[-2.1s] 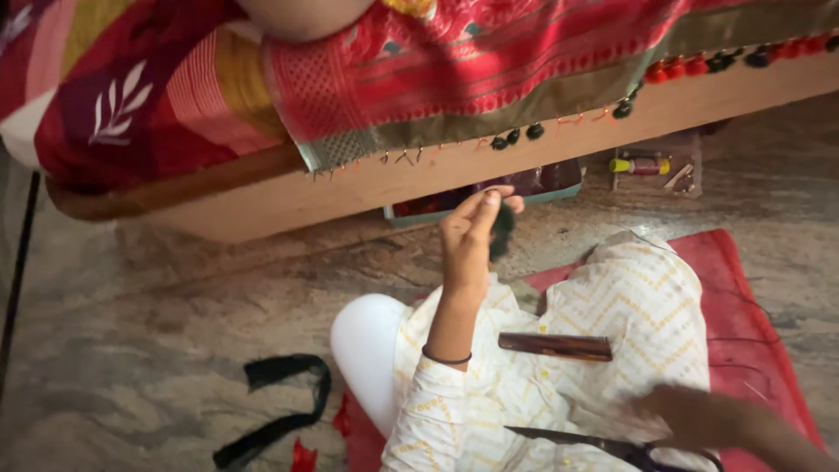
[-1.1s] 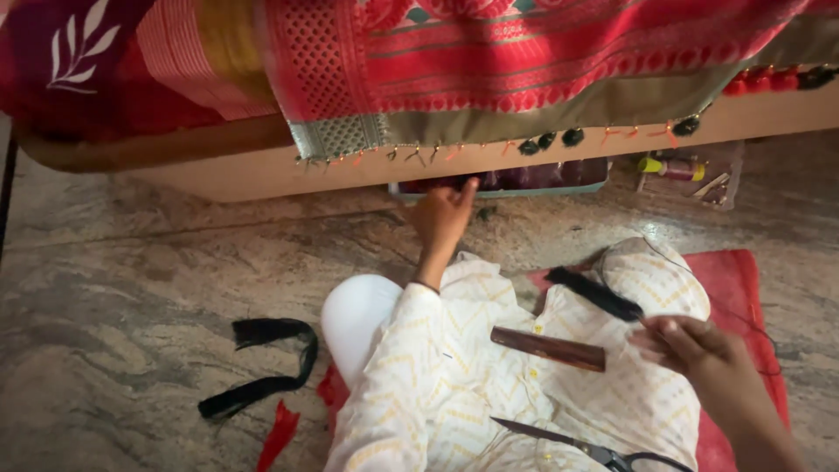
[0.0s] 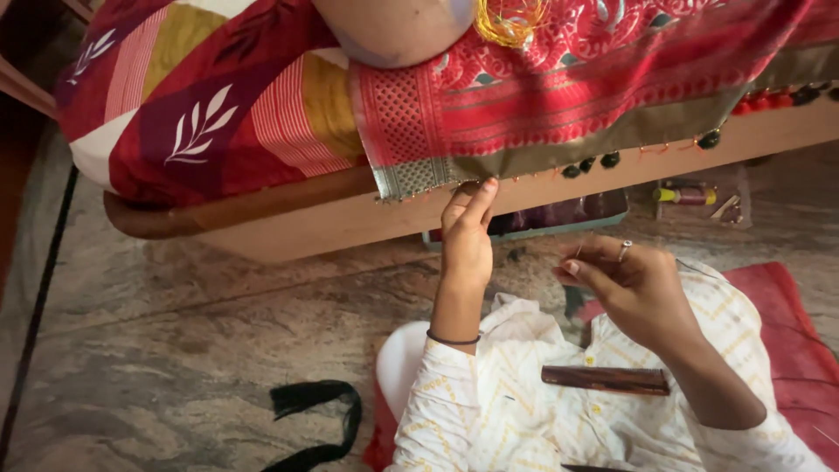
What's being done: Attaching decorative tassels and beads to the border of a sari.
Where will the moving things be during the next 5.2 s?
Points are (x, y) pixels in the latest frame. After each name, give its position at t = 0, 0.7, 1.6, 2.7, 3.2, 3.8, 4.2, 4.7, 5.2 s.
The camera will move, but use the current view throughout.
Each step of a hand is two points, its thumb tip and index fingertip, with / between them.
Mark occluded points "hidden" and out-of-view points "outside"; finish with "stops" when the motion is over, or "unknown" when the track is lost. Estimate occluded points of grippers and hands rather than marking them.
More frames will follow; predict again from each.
dark green tassel thread bundle: (574, 299) (573, 292) hidden (526, 236) (530, 254) (524, 299) (522, 256) (544, 273) (513, 262)
sewing needle with thread: (577, 252) (564, 251) (519, 200) (505, 203) hidden hidden hidden hidden hidden
left hand: (489, 189)/(491, 184) (495, 193)/(500, 187) (508, 215)/(506, 213) (509, 212)/(504, 213) (507, 210)/(494, 198) (514, 197)/(532, 189) (515, 202)/(534, 171) (502, 198)/(524, 187) (502, 198)/(520, 206)
right hand: (576, 266)/(564, 254) (567, 261)/(560, 245) (537, 201)/(528, 192) (526, 203)/(522, 196) (526, 205)/(524, 202) (530, 176)/(522, 167) (534, 169)/(528, 157) (517, 177)/(516, 176) (518, 177)/(518, 178)

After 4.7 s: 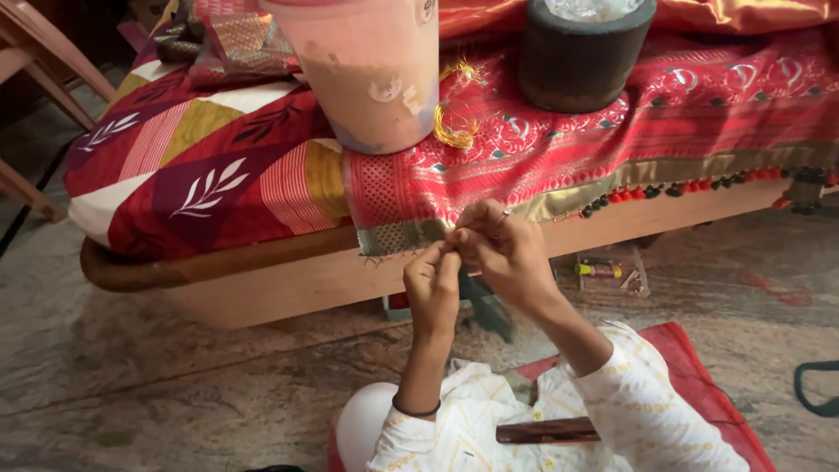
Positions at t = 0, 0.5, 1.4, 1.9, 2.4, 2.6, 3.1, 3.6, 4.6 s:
dark green tassel thread bundle: (485, 304) (462, 297) (460, 288) (471, 232) (480, 200) (479, 195) (479, 197) (480, 190) (463, 287)
left hand: (452, 251)/(467, 243) (452, 252)/(465, 257) (452, 253)/(468, 260) (462, 261)/(478, 268) (467, 257)/(485, 266) (467, 260)/(486, 268) (467, 265)/(486, 269) (464, 265)/(480, 265) (458, 281)/(447, 289)
right hand: (462, 231)/(461, 231) (463, 231)/(462, 231) (468, 213)/(463, 214) (505, 108)/(505, 101) (514, 69)/(519, 65) (511, 58)/(508, 65) (507, 62)/(502, 74) (526, 74)/(522, 75) (487, 278)/(474, 283)

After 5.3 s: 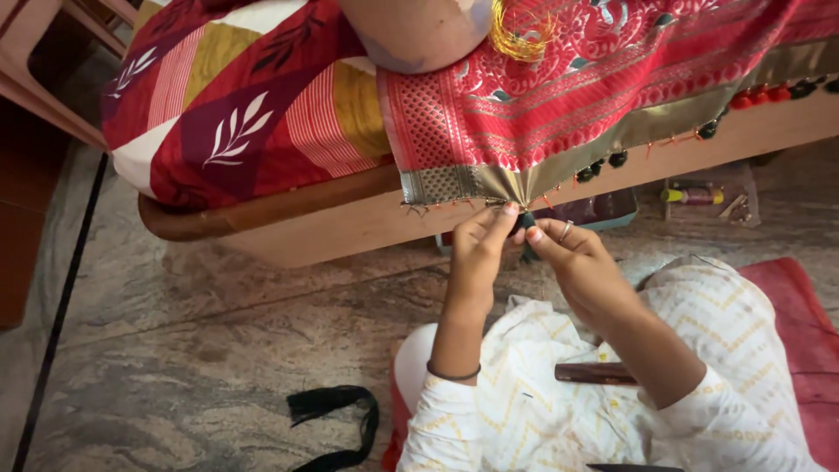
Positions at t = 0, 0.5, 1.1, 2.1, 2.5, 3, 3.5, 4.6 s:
dark green tassel thread bundle: (527, 226) (554, 267) (525, 240) (524, 249) (517, 250) (518, 241) (518, 238) (531, 244)
brown comb: (606, 374) (606, 374) (606, 374) (587, 278) (578, 235) (570, 215) (623, 237) (632, 292)
left hand: (510, 209)/(521, 216) (517, 217)/(533, 209) (517, 225)/(529, 219) (516, 211)/(534, 209) (511, 207)/(528, 208) (509, 202)/(526, 204) (512, 204)/(514, 208) (530, 210)/(549, 216)
right hand: (533, 232)/(516, 235) (574, 275)/(547, 283) (532, 219)/(521, 215) (636, 349)/(613, 333) (599, 242)/(566, 224) (598, 223)/(561, 206) (596, 220)/(578, 216) (604, 291)/(601, 285)

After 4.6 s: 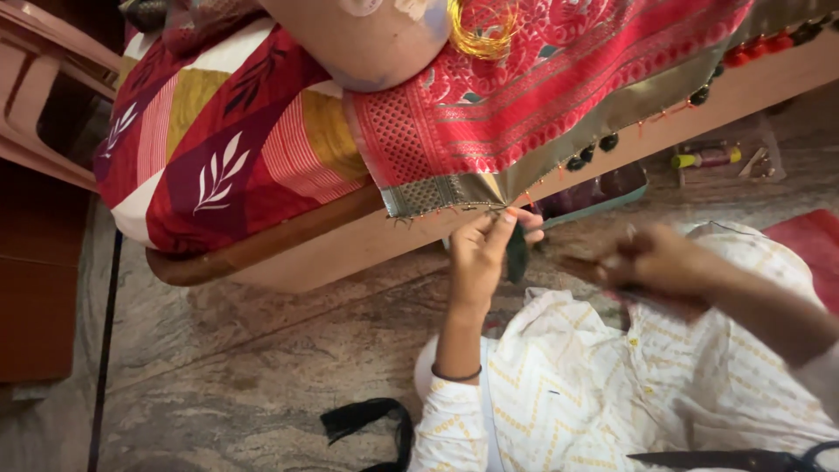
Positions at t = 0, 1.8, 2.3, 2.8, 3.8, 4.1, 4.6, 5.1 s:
dark green tassel thread bundle: (516, 249) (488, 245) (487, 245) (512, 269) (508, 241) (503, 262) (498, 243) (504, 244)
brown comb: (629, 285) (590, 395) stops
left hand: (510, 215)/(532, 217) (492, 243)/(496, 241) (493, 241)/(497, 238) (497, 237)/(501, 234) (505, 234)/(509, 230) (503, 235)/(514, 233) (511, 245)/(514, 244) (510, 242)/(510, 239)
right hand: (602, 285)/(599, 278) (543, 81)/(539, 82) unknown

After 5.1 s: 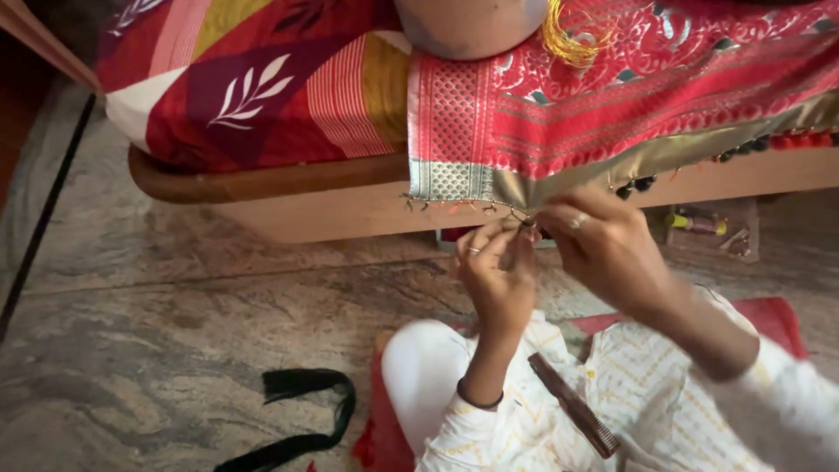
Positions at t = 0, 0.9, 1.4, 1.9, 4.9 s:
dark green tassel thread bundle: (523, 236) (528, 231) (527, 228) (529, 260) (514, 248)
sewing needle with thread: hidden hidden (568, 237) (547, 227) hidden
left hand: (531, 235)/(530, 234) (532, 233)/(538, 231) (528, 234)/(541, 237) (521, 229)/(535, 235) (509, 232)/(521, 237)
right hand: (547, 246)/(528, 225) (571, 225)/(561, 211) (585, 215)/(581, 193) (580, 238)/(564, 240) outside

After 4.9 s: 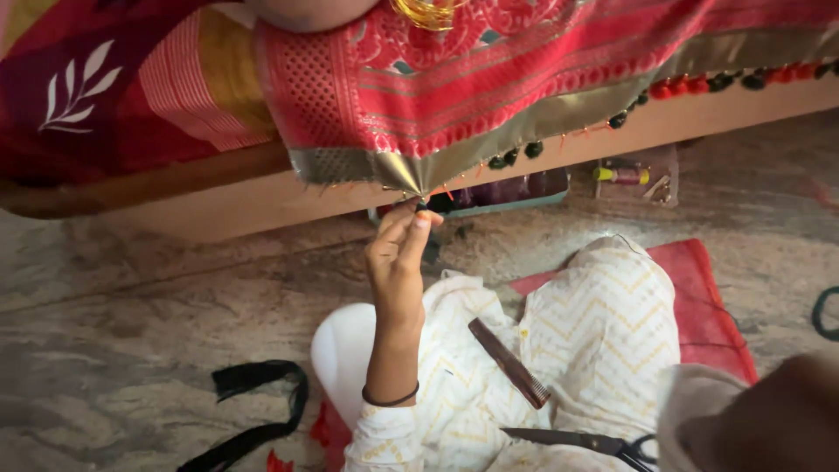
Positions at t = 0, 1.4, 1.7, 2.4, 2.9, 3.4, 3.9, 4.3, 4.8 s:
dark green tassel thread bundle: (430, 236) (439, 226) (442, 222) (428, 218) (424, 247) (411, 238) (416, 250) (425, 217) (427, 213)
left hand: (422, 220)/(437, 223) (432, 221)/(443, 218) (439, 219)/(446, 213) (436, 227)/(440, 224) (430, 231)/(428, 222) (421, 224)/(424, 217) (427, 231)/(425, 223) (426, 225)/(433, 220) (430, 231)/(430, 223)

